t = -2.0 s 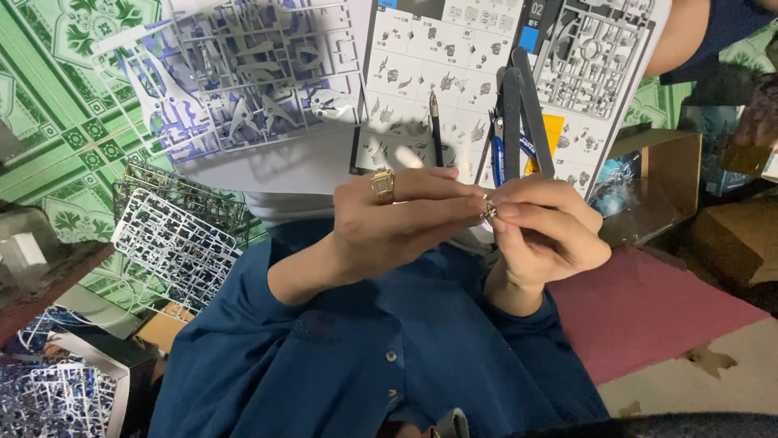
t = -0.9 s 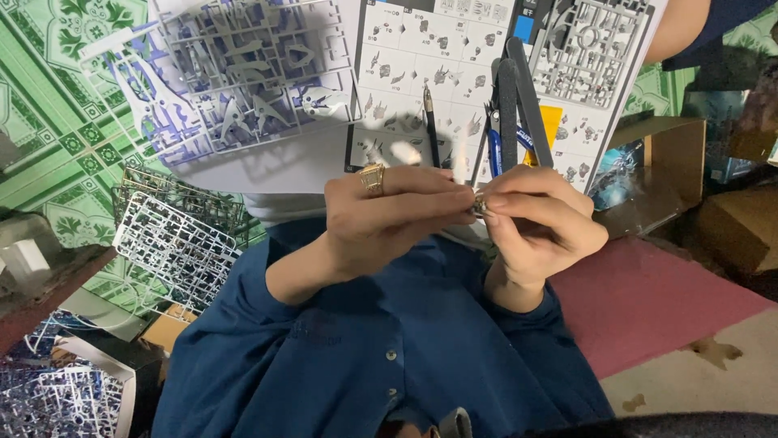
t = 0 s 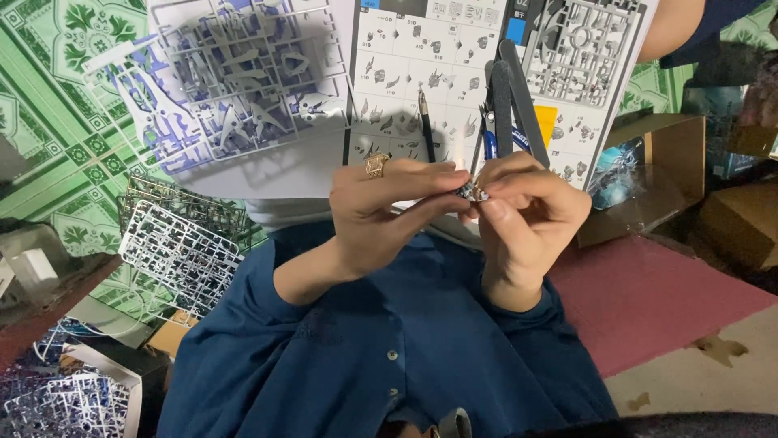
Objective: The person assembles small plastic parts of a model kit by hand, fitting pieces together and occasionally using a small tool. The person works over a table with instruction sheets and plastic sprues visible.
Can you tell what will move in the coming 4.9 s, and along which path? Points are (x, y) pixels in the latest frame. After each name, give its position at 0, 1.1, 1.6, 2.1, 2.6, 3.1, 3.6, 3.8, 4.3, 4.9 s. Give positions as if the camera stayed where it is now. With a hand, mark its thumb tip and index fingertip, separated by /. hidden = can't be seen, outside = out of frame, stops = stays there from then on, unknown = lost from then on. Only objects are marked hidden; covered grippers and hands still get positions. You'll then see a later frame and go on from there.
small model robot head assembly: (472, 191) (472, 188) (475, 195) (476, 190) (475, 182) (475, 183) (468, 179) (467, 173) (469, 183) (462, 171)
left hand: (456, 204)/(458, 176) (459, 205)/(455, 176) (459, 209)/(460, 183) (459, 202)/(464, 181) (464, 195)/(461, 171) (458, 201)/(461, 173) (448, 191)/(451, 168) (449, 190)/(447, 163) (457, 199)/(450, 173) (446, 188)/(448, 166)
right hand: (492, 202)/(493, 191) (495, 195)/(492, 186) (483, 199)/(495, 187) (484, 193)/(497, 179) (489, 181)/(504, 176) (479, 190)/(497, 189) (463, 185)/(480, 189) (471, 179)/(488, 173) (488, 187)/(492, 178) (475, 176)/(482, 174)

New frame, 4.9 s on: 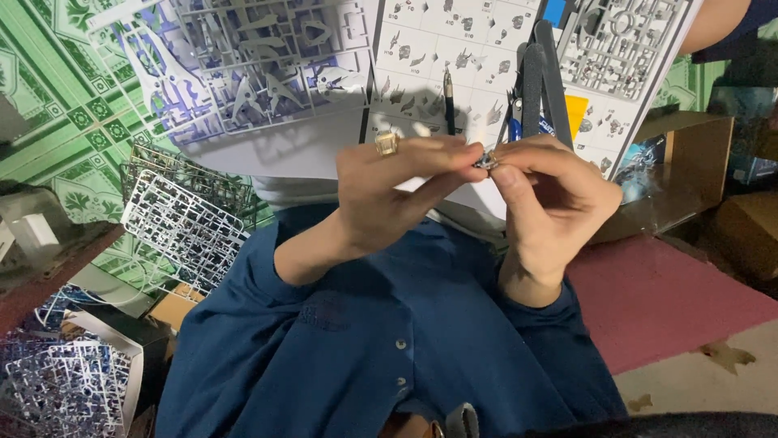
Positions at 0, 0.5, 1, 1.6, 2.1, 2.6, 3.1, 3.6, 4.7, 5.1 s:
small model robot head assembly: (486, 161) (484, 167) (484, 163) (457, 122) (473, 136) (536, 153) (509, 159) (513, 142) (485, 139) (499, 159)
left hand: (468, 178)/(474, 154) (467, 185)/(468, 159) (467, 178)/(468, 153) (434, 130)/(444, 117) (458, 146)/(458, 130) (428, 133)/(428, 112) (431, 130)/(433, 113) (423, 99)/(434, 79) (455, 158)/(465, 142) (462, 170)/(466, 148)
right hand: (498, 166)/(506, 165) (491, 170)/(511, 166) (483, 174)/(500, 173) (467, 137)/(478, 120) (478, 144)/(496, 132) (541, 158)/(547, 144) (525, 159)/(522, 153) (522, 147)/(522, 136) (496, 147)/(498, 134) (504, 171)/(509, 147)

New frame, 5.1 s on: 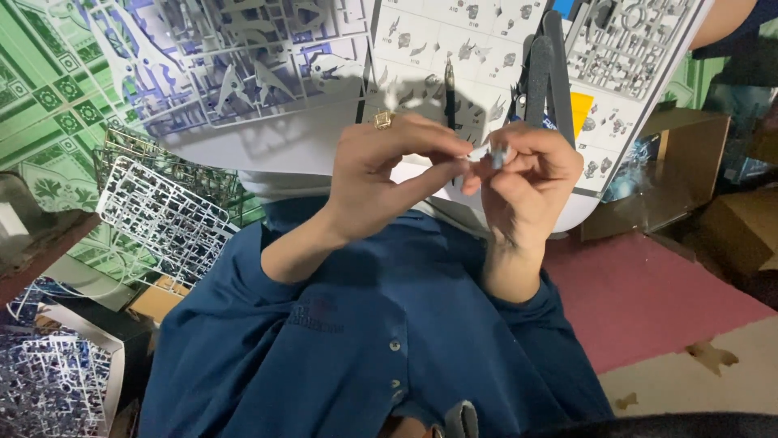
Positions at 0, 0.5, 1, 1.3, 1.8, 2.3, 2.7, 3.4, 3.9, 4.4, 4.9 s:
small model robot head assembly: (498, 156) (498, 157) (495, 165) (492, 166) (494, 176) (493, 191) stops
thin white plastic fin piece: (475, 153) (468, 139) (488, 155) (484, 155) hidden hidden hidden hidden hidden hidden hidden
left hand: (459, 168)/(465, 146) (447, 153)/(450, 133) (472, 180)/(468, 162) (469, 176)/(462, 158) (471, 183)/(471, 166) (477, 205)/(473, 182) (473, 210)/(470, 188) (468, 207)/(470, 189) stops
right hand: (503, 169)/(509, 143) (517, 171)/(497, 144) (514, 179)/(508, 153) (490, 177)/(513, 159) (486, 184)/(510, 166) (488, 199)/(514, 181) (483, 209)/(505, 188) (476, 203)/(506, 188) (480, 201)/(511, 193) (478, 198)/(504, 189) (482, 193)/(506, 186)

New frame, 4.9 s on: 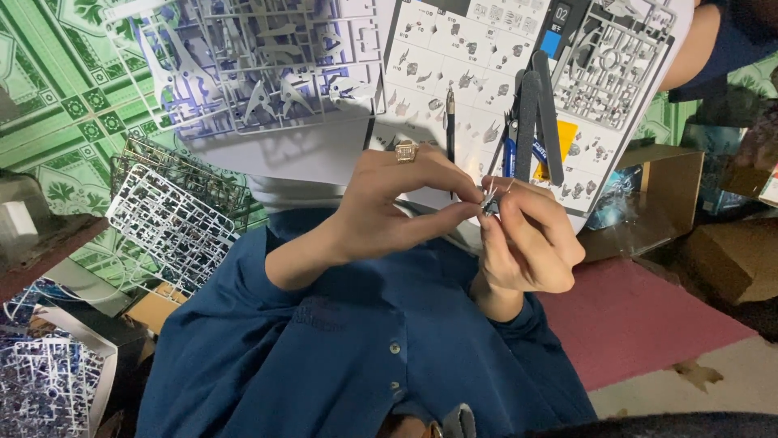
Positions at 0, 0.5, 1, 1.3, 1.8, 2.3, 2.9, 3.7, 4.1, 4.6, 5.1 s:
small model robot head assembly: (490, 206) (495, 209) (497, 213) (496, 213) (500, 214) (496, 224) (497, 231) (493, 228) (487, 226) (482, 225) (488, 216)
left hand: (471, 213)/(475, 197) (475, 218)/(477, 202) (478, 222)/(493, 195) (476, 220)/(488, 197) (478, 220)/(489, 204) (475, 232)/(482, 218) (470, 244)/(479, 228) (466, 240)/(477, 227) (465, 240)/(473, 224) (458, 239)/(466, 222) (468, 234)/(475, 214)
right hand: (481, 205)/(504, 198) (480, 205)/(508, 198) (485, 210)/(510, 202) (488, 212)/(512, 204) (485, 212)/(513, 205) (487, 231)/(509, 218) (492, 220)/(510, 226) (485, 226)/(504, 222) (478, 232)/(496, 223) (476, 225)/(498, 218) (483, 221)/(507, 208)

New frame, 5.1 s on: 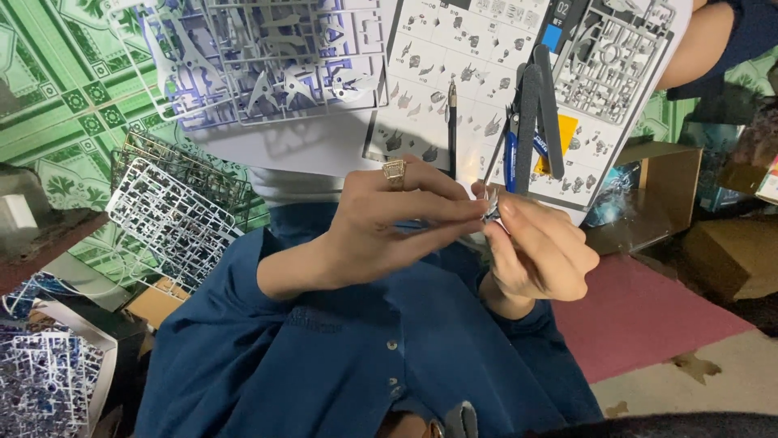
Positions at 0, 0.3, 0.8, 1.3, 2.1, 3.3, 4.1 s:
small model robot head assembly: (491, 211) (496, 211) (499, 191) (499, 181) (505, 192) (509, 200) (511, 201)
left hand: (471, 228)/(478, 208) (468, 226)/(468, 210) (481, 204)/(484, 194) (474, 186)/(488, 177) (482, 197)/(490, 175) (481, 215)/(496, 194) (488, 218)/(502, 193)
right hand: (485, 215)/(510, 203) (484, 214)/(508, 199) (508, 201)/(511, 187) (506, 191)/(506, 184) (516, 203)/(519, 196) (511, 200)/(516, 203) (518, 211)/(519, 206)

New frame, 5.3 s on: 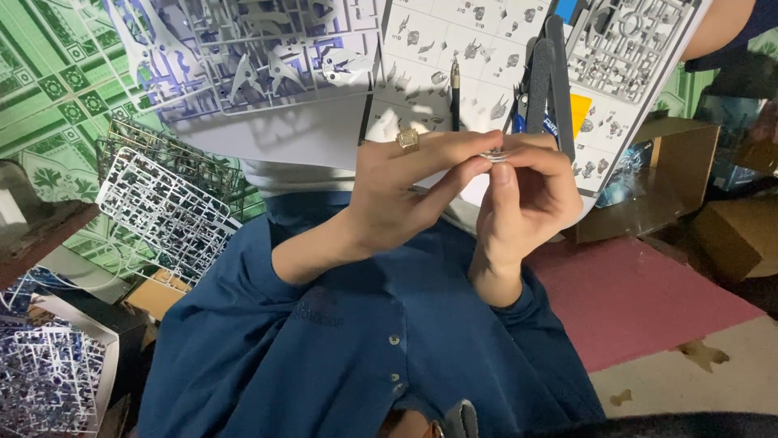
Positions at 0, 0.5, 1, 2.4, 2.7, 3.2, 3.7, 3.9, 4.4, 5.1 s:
small model robot head assembly: (495, 153) (495, 148) (496, 142) (491, 138) (488, 132) (478, 133) (443, 145) (444, 143) (421, 136) (409, 132)
left hand: (482, 169)/(493, 137) (481, 160)/(492, 130) (476, 150)/(485, 132) (472, 147)/(481, 131) (467, 145)/(481, 124) (460, 144)/(467, 129) (433, 152)/(435, 134) (439, 155)/(437, 135) (413, 146)/(425, 127) (396, 139)/(403, 125)
right hand: (501, 163)/(511, 158) (508, 157)/(513, 150) (491, 154)/(495, 137) (487, 148)/(501, 139) (486, 146)/(497, 135) (479, 143)/(488, 133) (447, 156)/(455, 147) (450, 154)/(457, 147) (504, 74)/(504, 50) (489, 86)/(487, 74)

